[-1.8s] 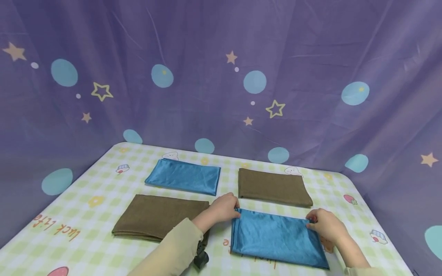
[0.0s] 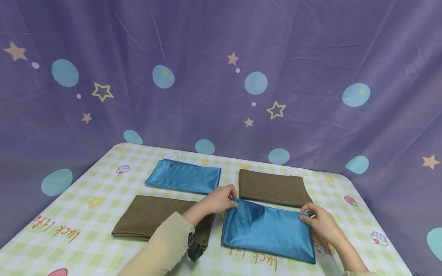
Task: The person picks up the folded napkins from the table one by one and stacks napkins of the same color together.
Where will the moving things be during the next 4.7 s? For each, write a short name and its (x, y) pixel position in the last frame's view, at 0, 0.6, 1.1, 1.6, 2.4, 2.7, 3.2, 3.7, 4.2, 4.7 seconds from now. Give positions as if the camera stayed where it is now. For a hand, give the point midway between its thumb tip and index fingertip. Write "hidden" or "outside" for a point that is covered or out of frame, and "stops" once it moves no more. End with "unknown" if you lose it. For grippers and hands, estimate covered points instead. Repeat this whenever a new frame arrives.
folded blue satin napkin: (269, 230) (261, 216) (256, 203) (252, 191) (230, 183) (224, 182) (211, 177) (200, 172) (191, 170) (188, 169)
left hand: (232, 203) (224, 189) (219, 181) (213, 169) (195, 158) (188, 158) (176, 151) (167, 143) (158, 140) (154, 140)
right hand: (294, 216) (288, 201) (287, 190) (284, 181) (263, 177) (256, 176) (244, 172) (234, 167) (224, 164) (219, 163)

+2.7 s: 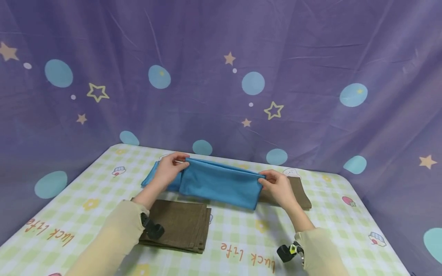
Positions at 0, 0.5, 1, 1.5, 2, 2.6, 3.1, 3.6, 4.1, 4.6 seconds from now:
folded blue satin napkin: (221, 183) (208, 178) (197, 173) (188, 171) (185, 170) (182, 170) (183, 171) (183, 174) stops
left hand: (184, 159) (172, 152) (164, 145) (154, 141) (151, 141) (149, 142) (149, 145) (150, 150) (154, 151) (155, 153)
right hand: (253, 177) (241, 173) (231, 168) (221, 165) (217, 164) (214, 163) (213, 163) (212, 164) (212, 167) (213, 171)

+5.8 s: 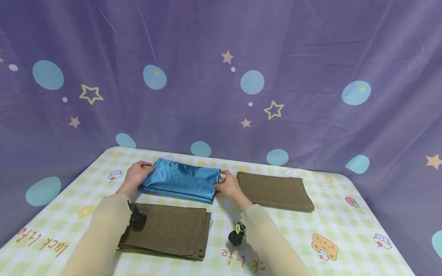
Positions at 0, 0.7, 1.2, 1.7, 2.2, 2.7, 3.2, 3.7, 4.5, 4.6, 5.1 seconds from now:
folded brown napkin: (162, 229) (162, 229) (162, 229) (162, 229) (162, 229) (162, 229) (160, 229) (162, 230) (165, 231) (166, 231) (171, 230)
left hand: (147, 167) (142, 173) (140, 176) (133, 182) (129, 194) (130, 204) (130, 205) (129, 206) (132, 204) (133, 204) (137, 201)
right hand: (212, 179) (211, 182) (212, 190) (210, 200) (202, 205) (196, 210) (198, 213) (199, 212) (199, 213) (201, 213) (205, 212)

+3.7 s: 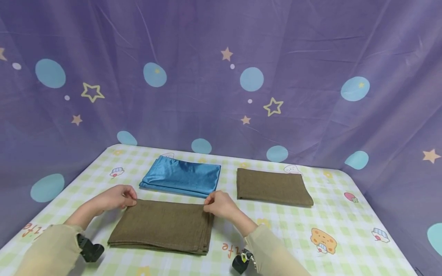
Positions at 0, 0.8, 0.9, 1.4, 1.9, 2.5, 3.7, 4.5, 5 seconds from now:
folded brown napkin: (164, 225) (167, 226) (168, 226) (173, 225) (182, 221) (201, 214) (241, 201) (263, 189) (272, 185)
left hand: (131, 203) (134, 200) (135, 200) (139, 197) (150, 194) (165, 192) (201, 186) (220, 176) (230, 171)
right hand: (200, 208) (200, 208) (201, 209) (206, 208) (217, 203) (235, 199) (269, 179) (287, 165) (296, 158)

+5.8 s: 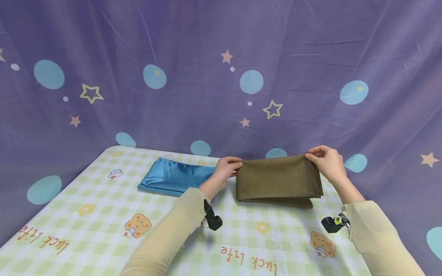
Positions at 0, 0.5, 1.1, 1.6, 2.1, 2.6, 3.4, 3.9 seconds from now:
folded brown napkin: (278, 179) (275, 181) (273, 182) (273, 183) (273, 186) stops
left hand: (237, 162) (238, 162) (236, 167) (237, 170) (236, 176) (237, 180) stops
right hand: (302, 153) (299, 158) (298, 162) (296, 166) (293, 172) (297, 178) (297, 184) (297, 185)

